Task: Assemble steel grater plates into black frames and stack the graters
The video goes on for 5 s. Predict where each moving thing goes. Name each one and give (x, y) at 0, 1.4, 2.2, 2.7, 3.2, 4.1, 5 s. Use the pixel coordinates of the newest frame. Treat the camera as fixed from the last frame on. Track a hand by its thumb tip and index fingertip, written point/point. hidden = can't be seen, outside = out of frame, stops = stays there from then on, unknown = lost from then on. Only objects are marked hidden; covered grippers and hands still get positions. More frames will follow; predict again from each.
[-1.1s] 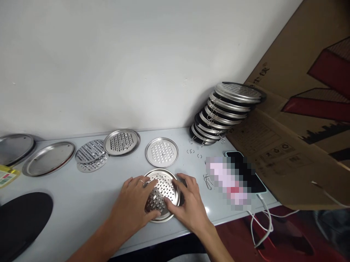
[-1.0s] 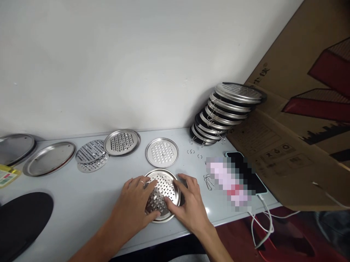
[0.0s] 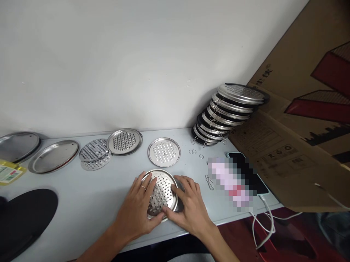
slotted steel grater plate: (164, 152) (162, 151) (158, 196) (155, 197) (157, 200) (163, 194) (171, 192)
left hand: (160, 209)/(158, 180) (157, 214)/(156, 179) (140, 186)/(140, 177) (142, 188)/(142, 181) (147, 189)/(145, 181) (152, 197)/(155, 189) unknown
right hand: (166, 206)/(169, 189) (174, 165)/(170, 164) (178, 180)/(174, 187) (169, 196)/(170, 177) (170, 201)/(172, 179) (178, 194)/(170, 191) (182, 183)/(180, 177)

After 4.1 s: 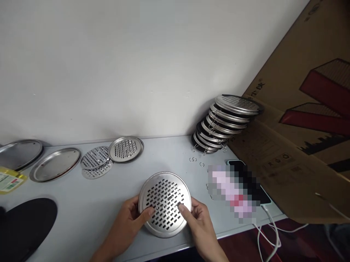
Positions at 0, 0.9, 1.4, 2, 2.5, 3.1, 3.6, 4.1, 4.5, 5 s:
slotted steel grater plate: (165, 204) (173, 202) (170, 199) (172, 196) (159, 206) (162, 210) (159, 213) (158, 215) (161, 221) (157, 225)
round black frame: (22, 231) hidden hidden (143, 208) (150, 210) (154, 212) (158, 214) (157, 215) (158, 222) (151, 235)
right hand: (180, 204)/(172, 200) (183, 192)/(181, 186) (182, 194)/(186, 180) (184, 189)/(186, 175) (171, 201)/(174, 188) (169, 200)/(173, 182) (170, 193)/(165, 178) (162, 206)/(162, 182) (175, 220)/(172, 191) (182, 230)/(175, 209)

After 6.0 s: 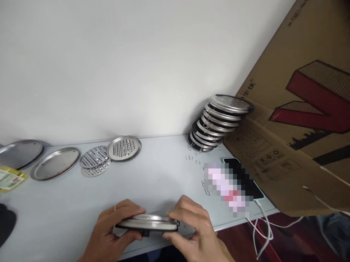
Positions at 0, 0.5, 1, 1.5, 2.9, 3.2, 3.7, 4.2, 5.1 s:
round black frame: (145, 229) (155, 214) (153, 210) (150, 203) stops
metal wire clip: (206, 188) (206, 187) (206, 187) (206, 186) (165, 161) (155, 155) (154, 159) stops
left hand: (143, 230)/(143, 212) (145, 204)/(145, 184) (142, 204)/(143, 183) (140, 193)/(141, 175) (152, 156)/(153, 159) (150, 157)/(151, 158) (151, 160)/(152, 161) (149, 160)/(149, 162) (151, 163)/(152, 166)
right hand: (166, 232)/(163, 221) (169, 193)/(167, 184) (166, 208)/(166, 183) (208, 193)/(207, 188) (166, 161)/(166, 165) (155, 152)/(155, 152) (151, 160)/(151, 161) (151, 163)/(151, 164) (153, 162)/(151, 163)

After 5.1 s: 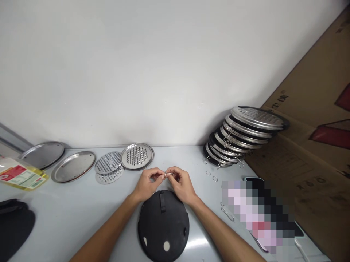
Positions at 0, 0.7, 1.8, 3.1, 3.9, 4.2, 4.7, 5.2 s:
left hand: (165, 175)/(166, 179) (161, 176)/(162, 180) (161, 180)/(163, 183) (163, 170)/(164, 174) (162, 169)/(162, 171) (163, 170)/(162, 174) (162, 169)/(160, 176) (162, 171)/(161, 178)

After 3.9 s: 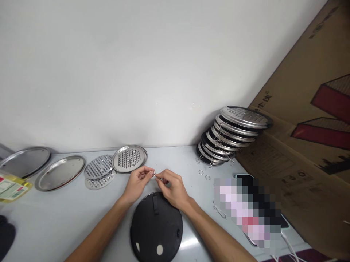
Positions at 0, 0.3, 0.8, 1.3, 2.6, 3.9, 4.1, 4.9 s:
metal wire clip: (158, 178) (158, 177) (158, 176) (159, 176) (159, 178) (155, 193) stops
small metal ring: (154, 174) (155, 175) (154, 175) (155, 176) (156, 179) (152, 193) stops
left hand: (155, 172)/(154, 173) (156, 173)/(154, 177) (154, 172)/(152, 178) (154, 173)/(153, 181) (157, 183)/(157, 188) (149, 192)/(152, 197) stops
right hand: (159, 180)/(153, 178) (161, 179)/(155, 181) (162, 178)/(157, 181) (159, 177)/(157, 179) (156, 180)/(156, 179) (161, 195)/(151, 195) stops

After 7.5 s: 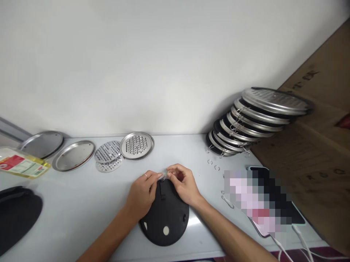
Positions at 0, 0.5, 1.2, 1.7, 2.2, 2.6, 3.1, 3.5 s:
slotted steel grater plate: hidden hidden (173, 205) (193, 143) stops
round black frame: (164, 213) (164, 217) (171, 198) (195, 145) stops
metal wire clip: (165, 176) (165, 177) (182, 239) (175, 150) stops
slotted steel grater plate: (137, 145) (137, 145) (137, 145) (137, 145) (137, 145) (136, 145) (138, 150) (170, 178)
left hand: (156, 178)/(163, 175) (151, 231)/(166, 221) (146, 189)/(142, 173) (150, 198)/(147, 185) (138, 179)/(140, 170) (134, 158)/(137, 158) (134, 158)/(137, 159) (156, 194)/(161, 199)
right hand: (169, 173)/(167, 171) (173, 168)/(172, 167) (188, 195)/(191, 190) (196, 151)/(197, 155) (183, 172)/(187, 164) (181, 176)/(181, 169) (179, 178)/(179, 171) (192, 169)/(188, 164)

